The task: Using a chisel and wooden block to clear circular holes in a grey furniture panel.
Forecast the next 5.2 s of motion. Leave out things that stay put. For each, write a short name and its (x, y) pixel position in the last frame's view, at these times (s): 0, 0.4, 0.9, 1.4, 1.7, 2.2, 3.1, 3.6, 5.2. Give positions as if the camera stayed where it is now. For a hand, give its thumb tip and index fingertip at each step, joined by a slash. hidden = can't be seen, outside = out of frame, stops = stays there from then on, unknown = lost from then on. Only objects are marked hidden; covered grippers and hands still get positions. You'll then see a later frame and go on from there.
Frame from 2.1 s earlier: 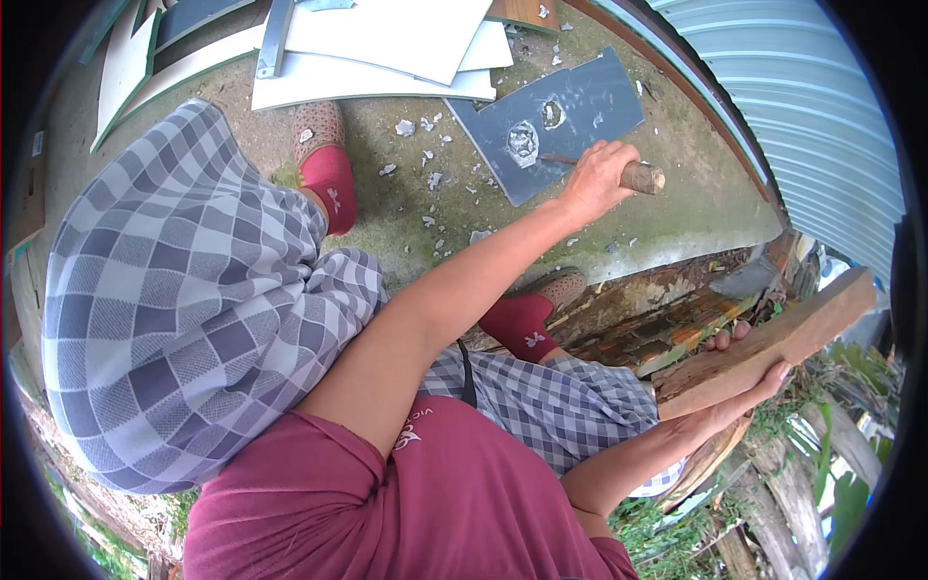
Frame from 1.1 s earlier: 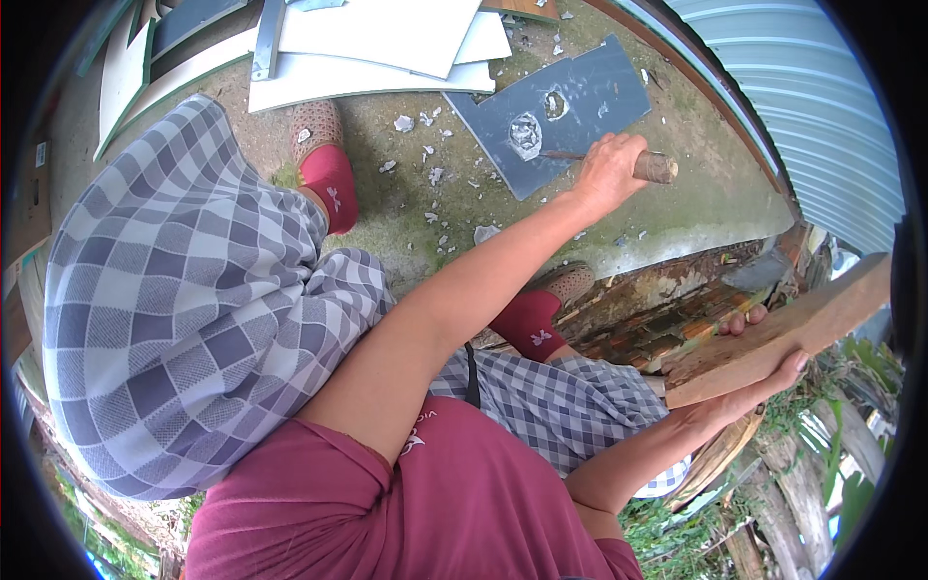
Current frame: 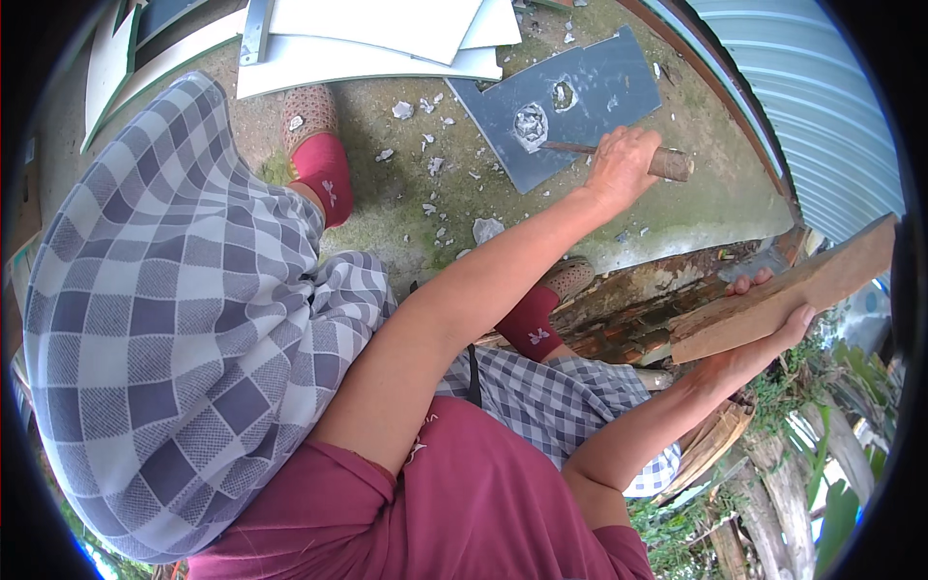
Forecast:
wooden-handled chisel: (621, 155) (625, 168) (625, 166) (631, 166) (625, 164) (629, 155) (626, 151) (621, 147) (519, 48)
long wooden block: (787, 297) (788, 294) (788, 306) (789, 307) (784, 300) (726, 242) (788, 271) (741, 240) (772, 369)
left hand: (653, 169)/(651, 150) (654, 192)/(658, 172) (656, 191)/(660, 171) (661, 188)/(664, 168) (655, 187)/(658, 167) (663, 166)/(661, 150) (662, 160)/(659, 143) (652, 159)/(650, 141) (559, 45)/(534, 32)
right hand: (810, 308)/(792, 270) (806, 305)/(788, 264) (807, 318)/(786, 278) (807, 323)/(786, 285) (803, 314)/(783, 276) (739, 244)/(724, 238) (801, 273)/(776, 250) (743, 239)/(739, 239) (775, 393)/(752, 360)

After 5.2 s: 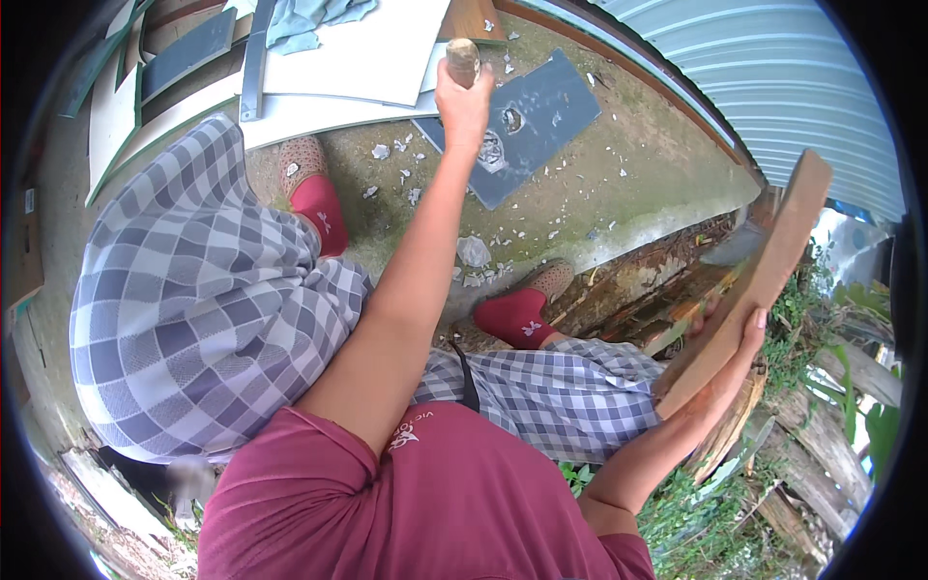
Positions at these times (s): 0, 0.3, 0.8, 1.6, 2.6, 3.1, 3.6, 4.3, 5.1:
wooden-handled chisel: (465, 78) (450, 55) (430, 73) (491, 104) (537, 87) (554, 93) (583, 110) (577, 113) (587, 141)
long wooden block: (754, 290) (810, 396) (751, 234) (563, 239) stops
grey panel with two circular holes: (519, 129) (519, 129) (519, 129) (522, 128) (541, 149) stops
left hand: (498, 69)/(476, 62) (475, 30)/(454, 31) (459, 31)/(426, 38) (494, 119)/(480, 85) (572, 79)/(555, 59) (582, 86)/(568, 73) (600, 125)/(590, 116) (596, 126)/(587, 115) (604, 149)/(599, 131)
right hand: (763, 308)/(734, 292) (843, 395)/(830, 346) (753, 255)/(740, 245) (557, 244)/(561, 244) stops

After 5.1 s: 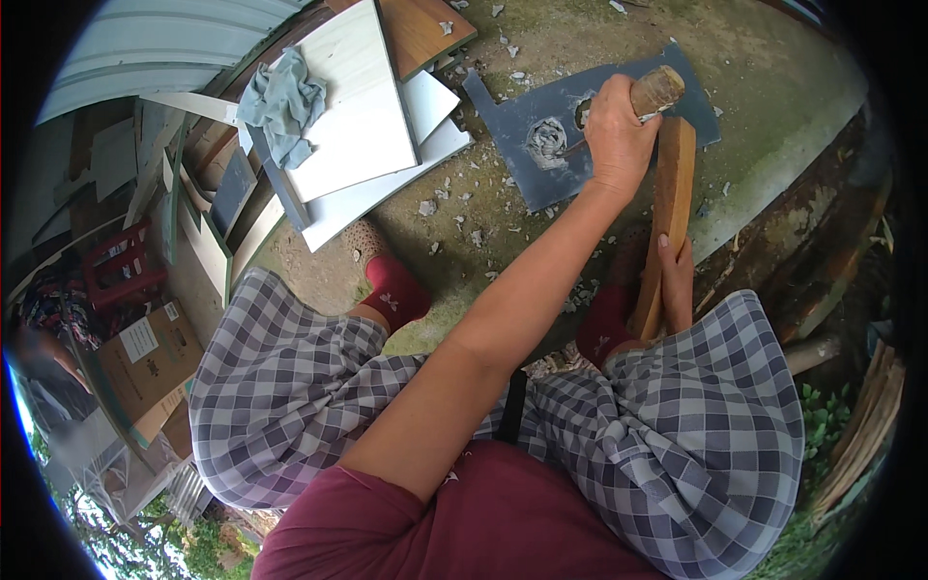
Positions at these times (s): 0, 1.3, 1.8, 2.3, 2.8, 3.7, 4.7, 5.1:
wooden-handled chisel: (624, 112) (626, 127) (609, 125) (499, 102) (527, 89) (614, 106) (499, 146) (489, 125)
long wooden block: (668, 225) (827, 224) (808, 190) (800, 226) (792, 225) (709, 145) (632, 220) (635, 211)
left hand: (651, 111)/(630, 92) (659, 128)/(645, 107) (630, 121)/(612, 103) (510, 72)/(495, 79) (561, 76)/(547, 78) (643, 116)/(631, 92) (513, 103)/(499, 101) (493, 72)/(486, 78)
right hand: (661, 236)/(666, 234) (849, 220)/(827, 169) (816, 216)/(795, 172) (793, 254)/(781, 223) (788, 253)/(775, 227) (712, 157)/(731, 122) (632, 258)/(664, 227) (626, 248)/(656, 216)

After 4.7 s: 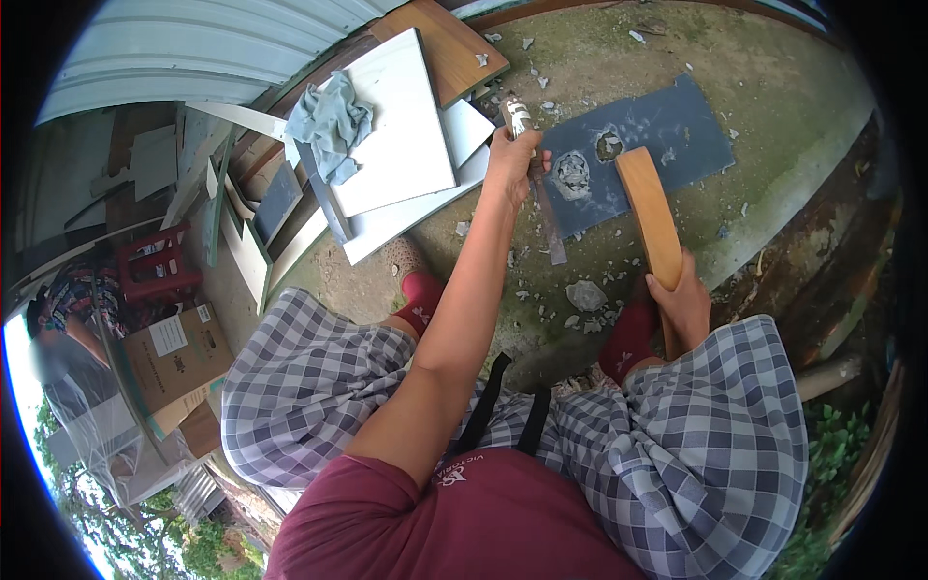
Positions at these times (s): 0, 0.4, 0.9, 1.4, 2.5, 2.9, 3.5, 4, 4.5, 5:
wooden-handled chisel: (532, 171) (522, 151) (267, 127) (326, 205) (309, 258) (279, 213) (255, 220) (231, 229) (260, 251) (280, 246)
long wooden block: (655, 244) (659, 235) (659, 221) (636, 187) (408, 159) (298, 149) (270, 213) (270, 264) (283, 278) (268, 212)
left hand: (544, 131)/(532, 129) (526, 102)/(520, 107) (297, 83)/(287, 94) (353, 205)/(340, 175) (300, 238)/(300, 239) (271, 192)/(272, 198) (242, 205)/(266, 189) (214, 255)/(232, 234) (220, 265)/(254, 239) (255, 209)/(291, 195)
right hand: (656, 280)/(686, 250) (650, 271)/(679, 241) (646, 261)/(666, 226) (634, 222)/(652, 175) (435, 184)/(416, 122) (284, 165)/(311, 140) (282, 213)/(286, 183) (625, 185)/(640, 156) (682, 279)/(689, 247) (319, 249)/(322, 171)

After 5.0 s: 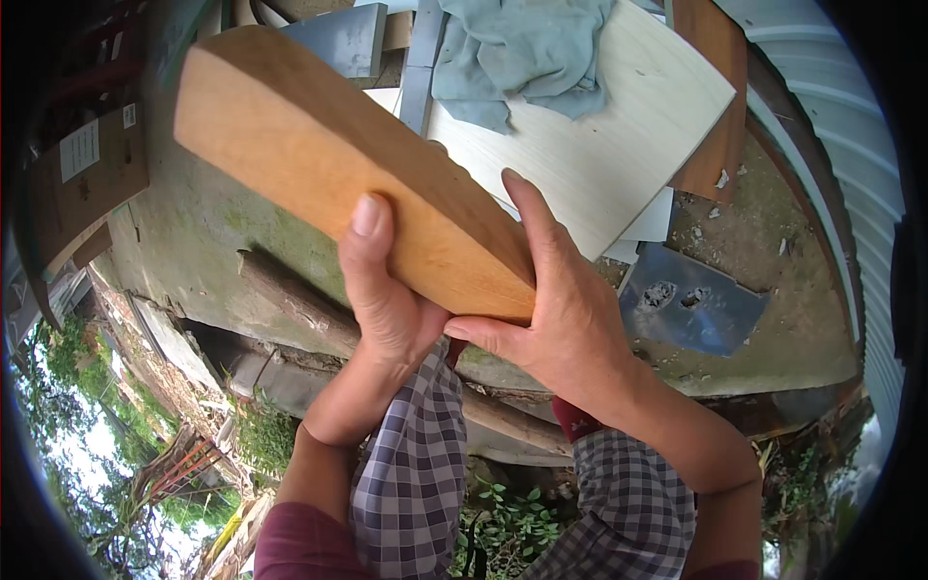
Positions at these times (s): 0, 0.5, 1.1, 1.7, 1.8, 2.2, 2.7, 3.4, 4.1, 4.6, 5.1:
wooden-handled chisel: (395, 294) (572, 426) (447, 485) (425, 535) (410, 551) outside outside hidden hidden hidden hidden
long wooden block: (355, 181) (627, 563) outside outside outside hidden hidden (89, 349) hidden hidden hidden
left hand: (353, 204)/(408, 144) (515, 430)/(596, 405) (431, 463)/(481, 470) unknown
right hand: (465, 354)/(520, 188) (632, 570)/(658, 501) outside/(457, 570) outside outside unknown

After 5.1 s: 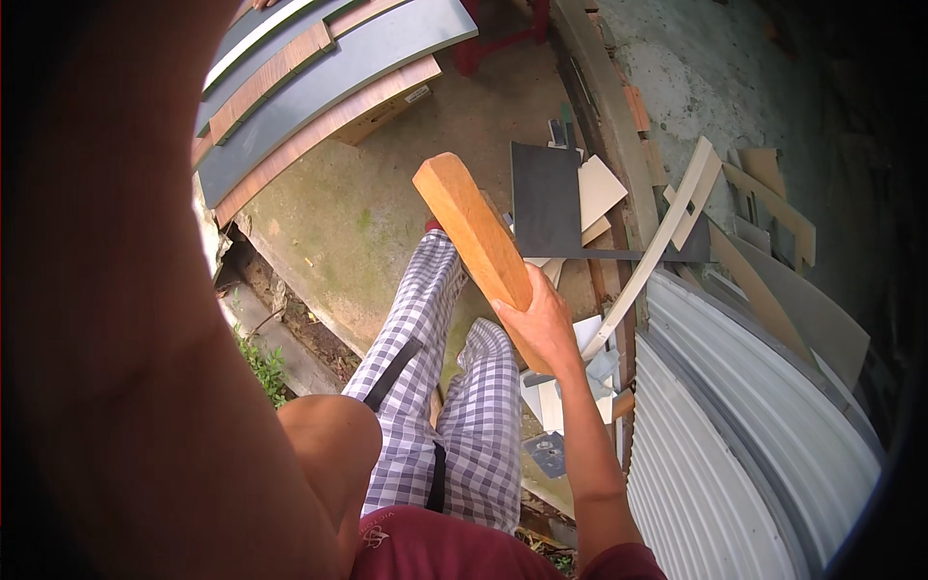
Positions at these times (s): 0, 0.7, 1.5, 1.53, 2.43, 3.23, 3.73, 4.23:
long wooden block: (487, 261) (512, 263) (604, 270) (604, 270) hidden hidden hidden hidden
right hand: (500, 303)/(527, 263) (524, 297)/(540, 271) (553, 356)/(566, 355) (558, 363)/(569, 359) unknown

